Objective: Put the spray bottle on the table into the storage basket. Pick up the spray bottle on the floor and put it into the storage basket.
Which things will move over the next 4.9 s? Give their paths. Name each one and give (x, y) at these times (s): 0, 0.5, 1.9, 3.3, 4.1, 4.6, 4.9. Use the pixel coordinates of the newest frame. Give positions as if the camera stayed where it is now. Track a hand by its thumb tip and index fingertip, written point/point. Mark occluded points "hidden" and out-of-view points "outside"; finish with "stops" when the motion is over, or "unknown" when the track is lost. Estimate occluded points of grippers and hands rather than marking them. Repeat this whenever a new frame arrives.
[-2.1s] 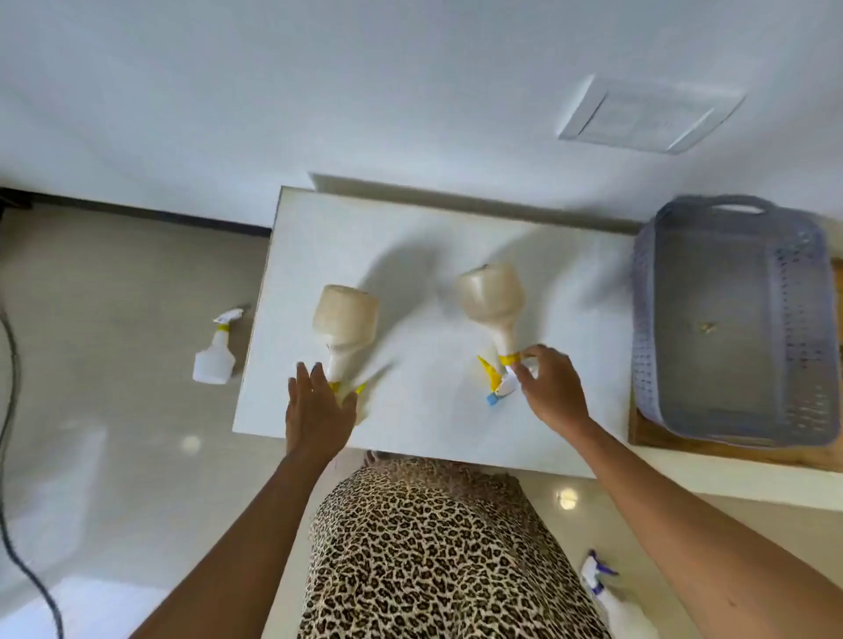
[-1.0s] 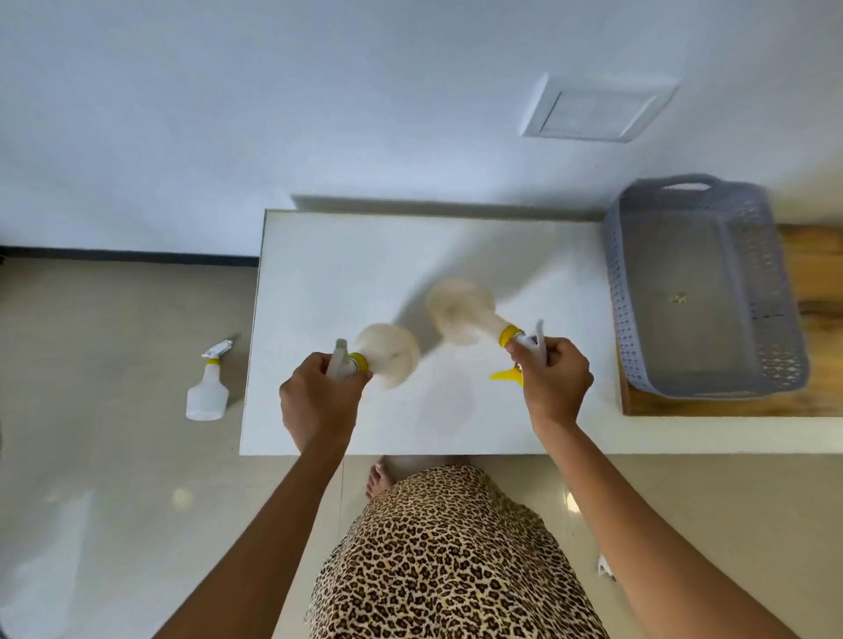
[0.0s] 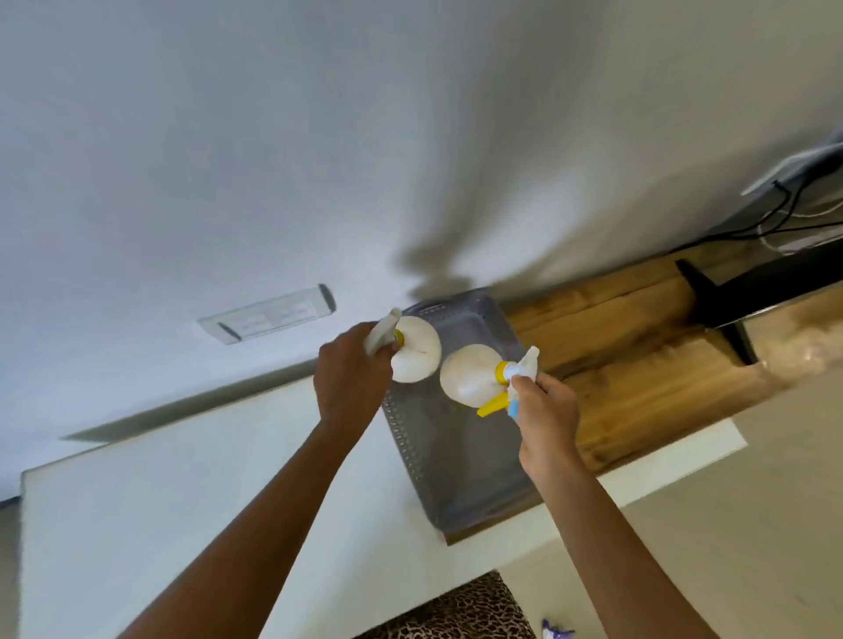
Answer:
spray bottle with yellow nozzle and trigger: (411, 347) (468, 322) (459, 329) stops
spray bottle with white and purple head: (556, 632) hidden hidden outside outside outside outside
left hand: (393, 332)/(396, 329) (467, 304)/(467, 296) (442, 616)/(427, 553) outside outside outside outside
right hand: (516, 370)/(508, 371) (516, 347)/(513, 341) (558, 615)/(550, 616) outside outside outside outside

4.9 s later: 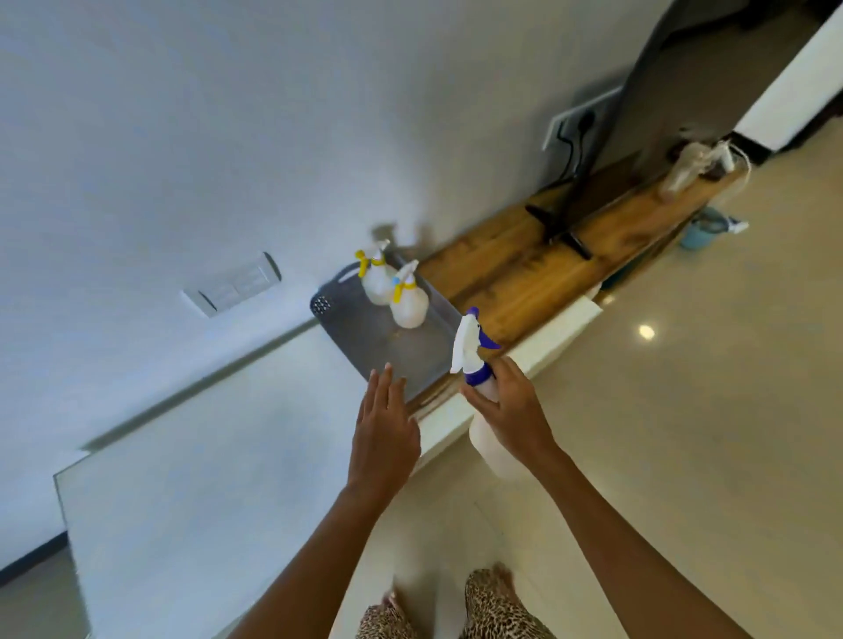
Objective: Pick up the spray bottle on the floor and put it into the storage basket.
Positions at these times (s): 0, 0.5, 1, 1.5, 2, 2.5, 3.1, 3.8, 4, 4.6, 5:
spray bottle with white and purple head: (493, 424) (444, 333) (441, 347) (437, 348) (435, 336) stops
left hand: (414, 412)/(402, 373) (394, 343)/(376, 315) (411, 337)/(391, 320) (406, 337)/(384, 319) (377, 367)/(351, 347) (226, 591)/(179, 568) outside outside outside outside outside
right hand: (458, 383)/(473, 361) (452, 323)/(458, 307) (454, 322)/(442, 311) (450, 323)/(434, 309) (439, 326)/(428, 288) (314, 438)/(293, 395) outside/(6, 621) outside outside outside outside

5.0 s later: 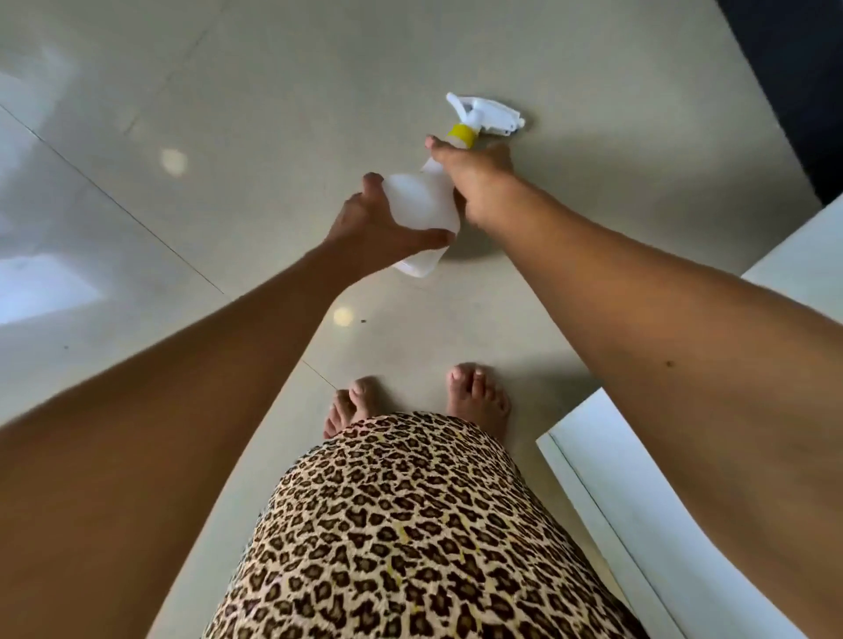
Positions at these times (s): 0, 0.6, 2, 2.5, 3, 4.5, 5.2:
white spray bottle with yellow collar: (428, 200) outside hidden hidden hidden outside outside

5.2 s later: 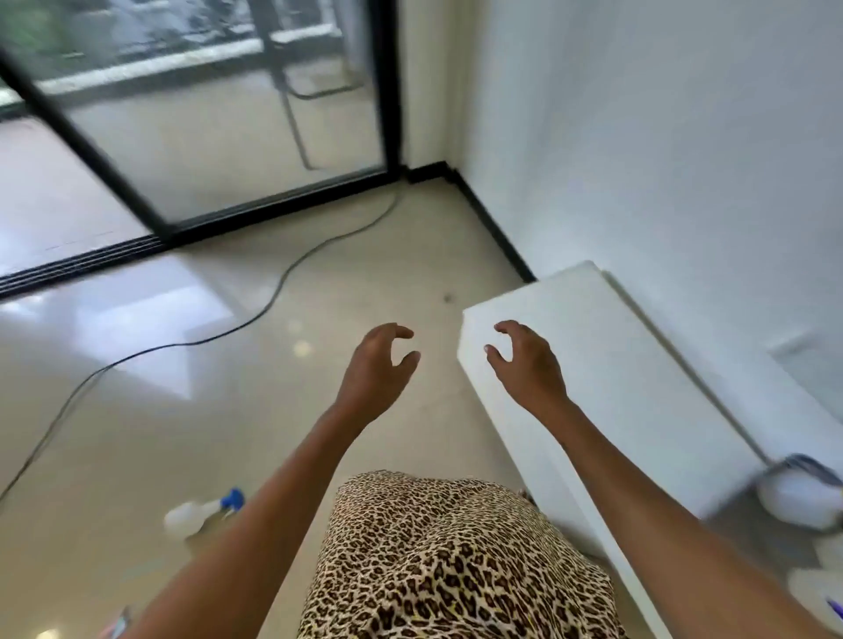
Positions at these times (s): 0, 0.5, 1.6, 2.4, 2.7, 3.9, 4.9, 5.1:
spray bottle with dark blue head: (198, 515) (198, 515) (198, 515) (179, 522) (146, 545) outside (350, 402) (511, 411)
spray bottle with light blue and pink head: (119, 624) (119, 624) (119, 624) (119, 624) (119, 624) outside (266, 400) (384, 378)
left hand: (414, 350)/(410, 331) (135, 465)/(128, 450) (123, 570)/(122, 568) (147, 604)/(147, 602) outside/(106, 633) outside (285, 405)/(271, 375) (415, 391)/(404, 355)
right hand: (489, 344)/(497, 325) (217, 405)/(222, 385) (175, 512)/(182, 505) (196, 530)/(203, 521) (154, 567)/(166, 557) outside (355, 409)/(370, 389) (517, 415)/(534, 401)

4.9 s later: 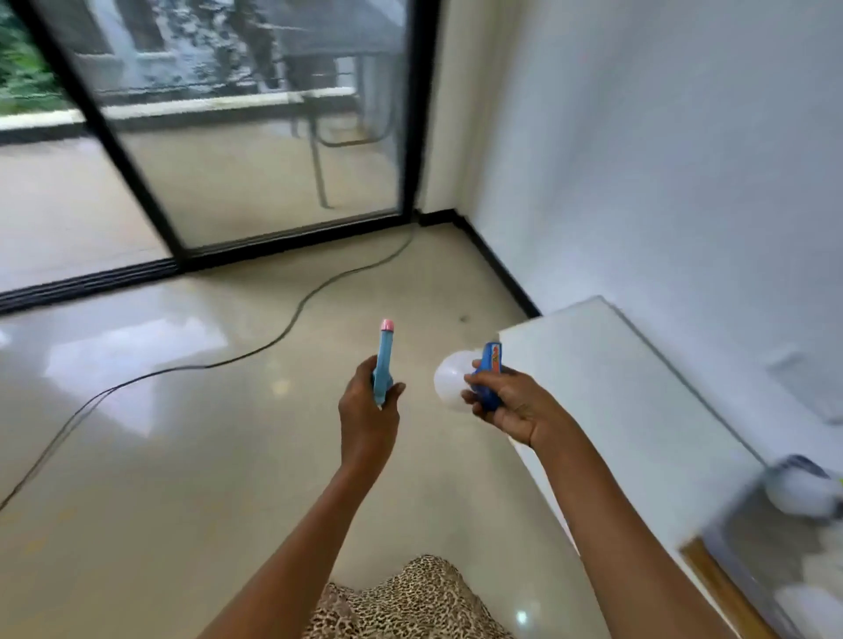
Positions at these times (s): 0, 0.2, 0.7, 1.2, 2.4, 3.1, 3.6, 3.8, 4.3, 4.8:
spray bottle with dark blue head: (465, 379) (608, 382) (794, 438) outside (823, 493) (827, 498) stops
spray bottle with light blue and pink head: (377, 386) (473, 363) (629, 395) (683, 419) (651, 449) (698, 518) (687, 545) (675, 547) (653, 546) (650, 554)
left hand: (410, 383)/(394, 359) (528, 365)/(513, 337) (719, 356)/(707, 339) (812, 391)/(803, 376) (825, 412)/(813, 395) outside outside (828, 444)/(840, 448) (829, 446)/(839, 451) outside
right hand: (475, 383)/(480, 368) (610, 382)/(614, 375) (796, 453)/(788, 457) outside (832, 494)/(841, 495) outside outside (842, 523)/(832, 516) (817, 525)/(819, 514) outside

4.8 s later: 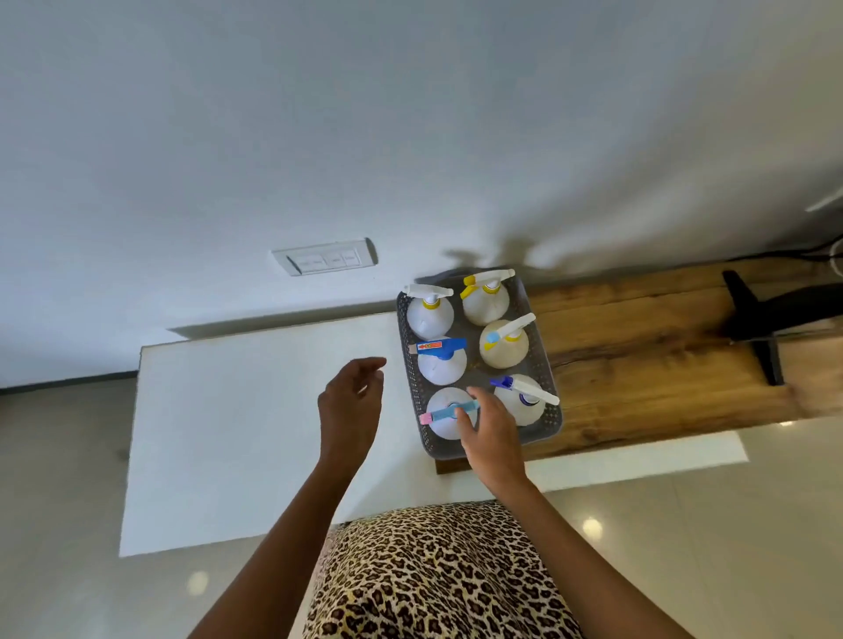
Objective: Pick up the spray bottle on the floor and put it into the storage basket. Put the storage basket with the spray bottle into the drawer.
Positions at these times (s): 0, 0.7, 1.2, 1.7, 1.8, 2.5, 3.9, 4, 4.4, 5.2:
spray bottle with light blue and pink head: (450, 412) (443, 468) (443, 468) (443, 468) (443, 468) (443, 468) (443, 468) (443, 468) (443, 468) hidden
gray plastic storage basket: (477, 364) (472, 363) (462, 368) (451, 373) (443, 373) (300, 449) (288, 441) (288, 441) (288, 441) hidden
left hand: (376, 366)/(381, 353) (429, 260)/(430, 265) unknown
right hand: (464, 405)/(471, 385) (494, 434)/(500, 452) unknown

